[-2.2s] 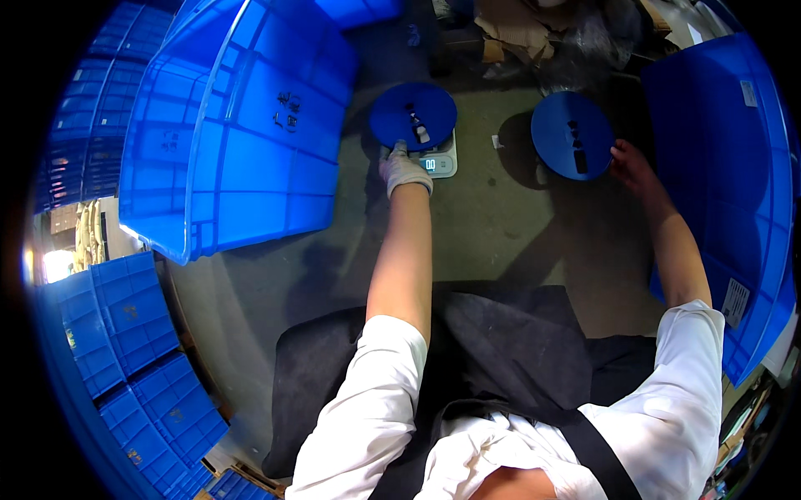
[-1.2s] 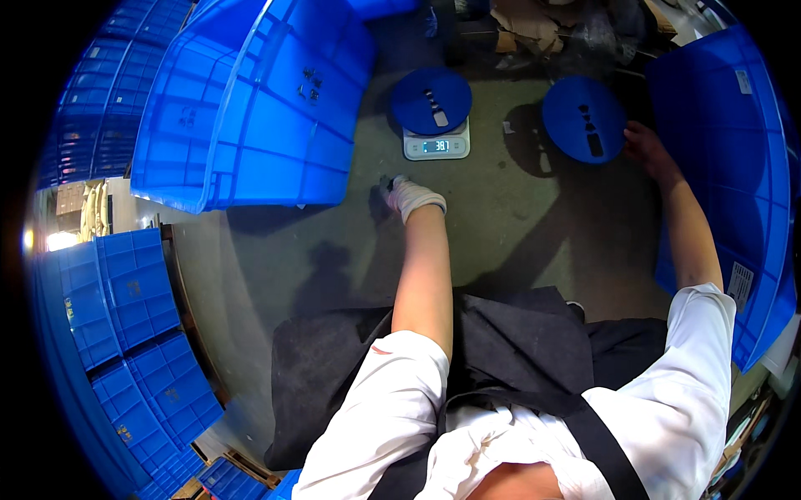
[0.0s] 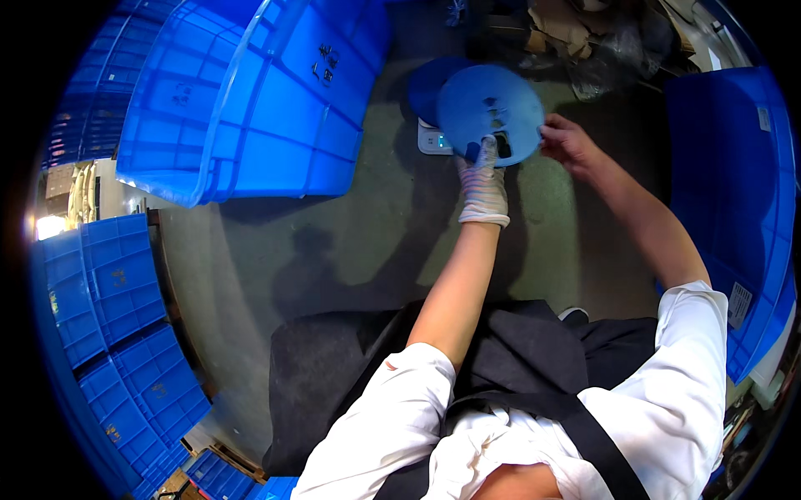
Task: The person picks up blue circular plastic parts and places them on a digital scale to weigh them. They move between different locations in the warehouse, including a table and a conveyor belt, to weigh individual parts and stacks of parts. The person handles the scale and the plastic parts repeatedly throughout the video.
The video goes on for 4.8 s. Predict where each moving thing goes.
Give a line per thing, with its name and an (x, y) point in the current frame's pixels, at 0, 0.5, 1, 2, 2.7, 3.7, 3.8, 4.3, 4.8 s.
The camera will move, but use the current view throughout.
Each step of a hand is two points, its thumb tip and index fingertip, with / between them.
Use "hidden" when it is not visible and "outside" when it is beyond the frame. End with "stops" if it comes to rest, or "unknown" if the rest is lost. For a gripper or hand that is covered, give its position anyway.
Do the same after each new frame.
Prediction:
blue slotted plastic disc: (432, 85) (460, 92) (426, 90) (378, 33) (325, 315) outside outside outside hidden
blue slotted plastic disc: (491, 115) (406, 129) (384, 127) (361, 16) (383, 314) outside outside outside hidden
white digital scale: (437, 135) (437, 135) (437, 135) (448, 119) (591, 229) (112, 427) (118, 436) (165, 488) (173, 484)
left hand: (491, 138)/(464, 127) (413, 148)/(400, 148) (405, 135)/(391, 134) (348, 44)/(299, 18) (420, 335)/(402, 281) outside outside outside outside
right hand: (540, 126)/(537, 124) (489, 92)/(503, 91) (473, 102)/(473, 102) (449, 117)/(460, 117) (606, 218)/(625, 211) (115, 384)/(109, 366) (120, 397)/(115, 383) (167, 466)/(166, 458) (169, 465)/(172, 460)

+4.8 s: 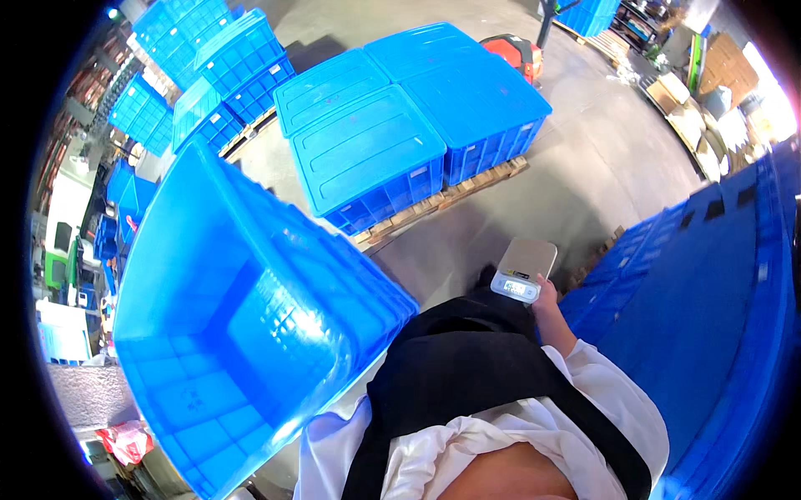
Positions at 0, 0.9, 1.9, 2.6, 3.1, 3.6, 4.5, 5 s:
blue slotted plastic disc: hidden hidden hidden hidden hidden (380, 228) (380, 112) (377, 119)
blue slotted plastic disc: hidden hidden hidden hidden hidden (381, 240) (362, 178) (393, 216)
white digital scale: (523, 270) (496, 124) (382, 128) (388, 133) stops
left hand: (385, 349)/(378, 331) (457, 252)/(439, 245) (494, 258)/(475, 260) (452, 250)/(432, 249) unknown
right hand: (538, 274)/(536, 274) (506, 125)/(504, 129) (395, 130)/(395, 131) (505, 146)/(504, 147) (440, 166)/(440, 166) (428, 168)/(429, 169) (407, 123)/(407, 124) (395, 118)/(398, 117)

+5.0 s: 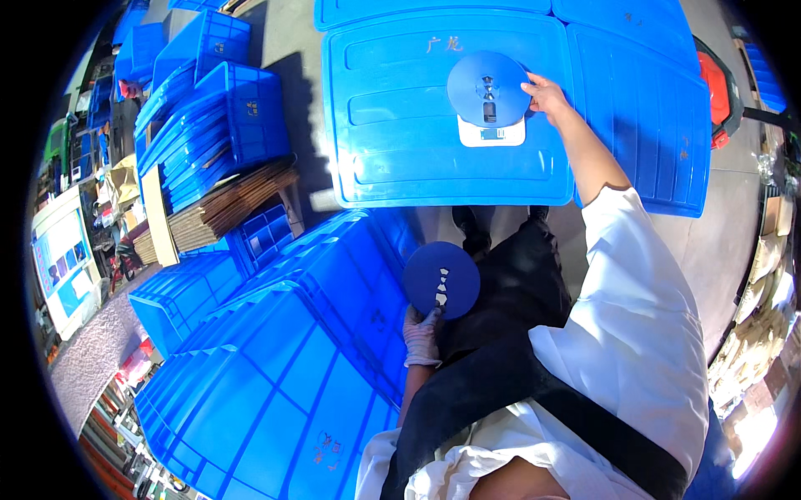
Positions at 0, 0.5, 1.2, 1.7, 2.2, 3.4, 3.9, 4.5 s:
blue slotted plastic disc: (488, 90) (490, 89) (490, 89) (490, 89) (490, 89) (508, 86) (602, 224) (576, 230)
blue slotted plastic disc: (441, 280) (424, 282) (408, 277) (408, 277) (433, 276) (436, 229) (489, 86) (490, 86)
left hand: (438, 309)/(425, 297) (419, 308)/(407, 295) (406, 292)/(386, 278) (410, 293)/(393, 278) (423, 295)/(410, 280) (427, 267)/(415, 257) (484, 115)/(469, 104) (482, 124)/(469, 117)
right hand: (518, 84)/(522, 76) (564, 196)/(565, 189) (560, 278)/(560, 274) (551, 274)/(550, 270) (564, 188)/(565, 185) (536, 111)/(536, 111) (609, 257)/(608, 260) (587, 265)/(586, 267)

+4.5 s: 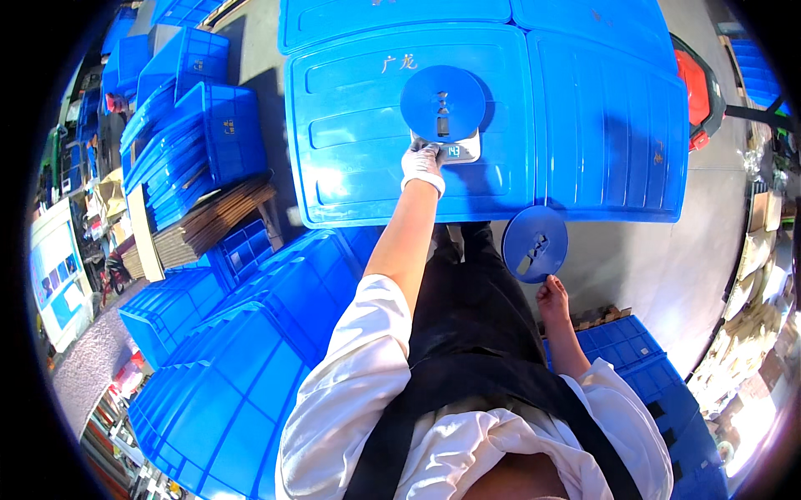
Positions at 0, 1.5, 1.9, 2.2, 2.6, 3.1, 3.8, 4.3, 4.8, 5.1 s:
blue slotted plastic disc: (534, 244) (432, 275) (431, 280) (429, 281) (426, 280) (427, 280) (426, 288) (429, 276) (405, 149) (435, 108)
blue slotted plastic disc: (443, 104) (444, 102) (444, 102) (444, 102) (444, 102) (444, 102) (444, 102) (444, 104) (523, 148) (532, 243)
left hand: (436, 143)/(425, 136) (430, 303)/(422, 283) (430, 306)/(421, 287) (430, 306)/(423, 287) (430, 306)/(422, 288) (432, 306)/(424, 288) (428, 315)/(420, 298) (421, 311)/(411, 296) (407, 192)/(394, 176) (436, 145)/(419, 131)
right hand: (551, 277)/(551, 279) (467, 289)/(471, 291) (466, 291)/(470, 293) (464, 291)/(469, 293) (462, 288)/(466, 289) (463, 287)/(467, 289) (481, 203)/(486, 209) (483, 111)/(485, 115) (550, 181)/(551, 178) (558, 266)/(559, 268)

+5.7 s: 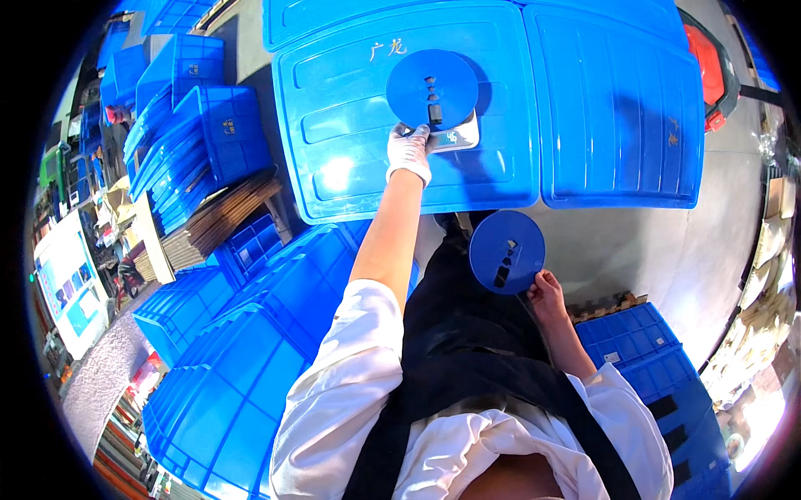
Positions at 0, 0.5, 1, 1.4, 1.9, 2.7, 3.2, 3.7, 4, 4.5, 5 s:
blue slotted plastic disc: (432, 90) (437, 89) (437, 89) (437, 89) (437, 89) (447, 84) (490, 196) (527, 290) (469, 322) (446, 347) (481, 337)
blue slotted plastic disc: (507, 251) (474, 277) (475, 275) (470, 275) (466, 276) (454, 284) (454, 272) (506, 306) (460, 322) (444, 350) (479, 340)
white digital scale: (453, 129) (453, 129) (453, 129) (453, 129) (453, 129) (453, 129) (453, 129) (453, 129) (453, 129) (453, 129) (414, 136)
left hand: (427, 129)/(409, 121) (435, 280)/(434, 279) (464, 298)/(456, 275) (460, 300)/(453, 277) (459, 303)/(455, 281) (456, 308)/(448, 292) (454, 302)/(451, 279) (510, 327)/(513, 302) (466, 337)/(446, 310) (456, 349)/(442, 336) (498, 343)/(481, 334)
right hand: (539, 273)/(540, 275) (509, 288)/(511, 288) (505, 292)/(507, 291) (500, 293)/(502, 293) (499, 293)/(500, 294) (477, 89)/(483, 88) (531, 202)/(535, 202) (556, 279)/(557, 279) (545, 274)/(546, 275) (486, 106)/(490, 105) (457, 89)/(453, 89)

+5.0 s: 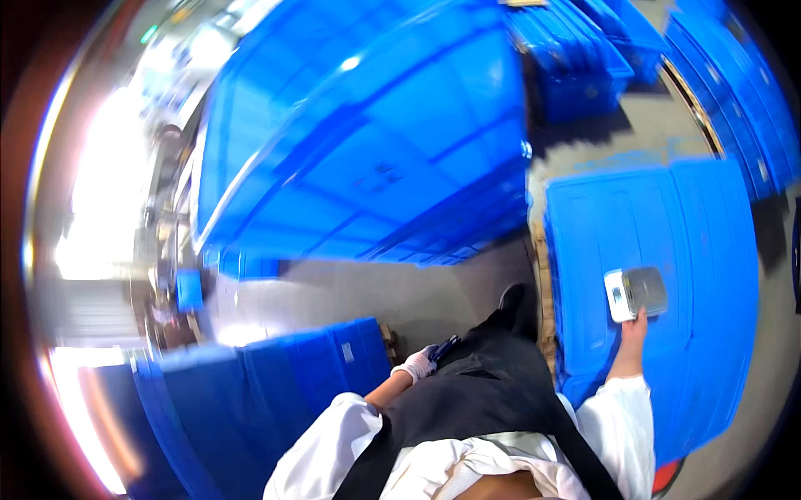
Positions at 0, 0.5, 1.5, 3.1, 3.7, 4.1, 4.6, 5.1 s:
blue slotted plastic disc: (443, 349) (413, 373) (291, 294) (277, 80) (318, 2) (328, 3) outside outside
blue slotted plastic disc: (439, 347) (412, 373) (291, 297) (277, 82) (315, 2) (326, 2) outside outside
white digital scale: (636, 294) (506, 323) (295, 243) (305, 26) outside outside outside outside
left hand: (434, 364)/(438, 346) (416, 386)/(410, 373) (293, 306)/(285, 300) (275, 82)/(274, 78) (313, 4)/(314, 0) (323, 2)/(324, 2) outside outside
right hand: (642, 310)/(638, 306) (558, 303)/(549, 306) (339, 231)/(340, 235) (336, 34)/(337, 37) (354, 7)/(355, 10) outside outside outside

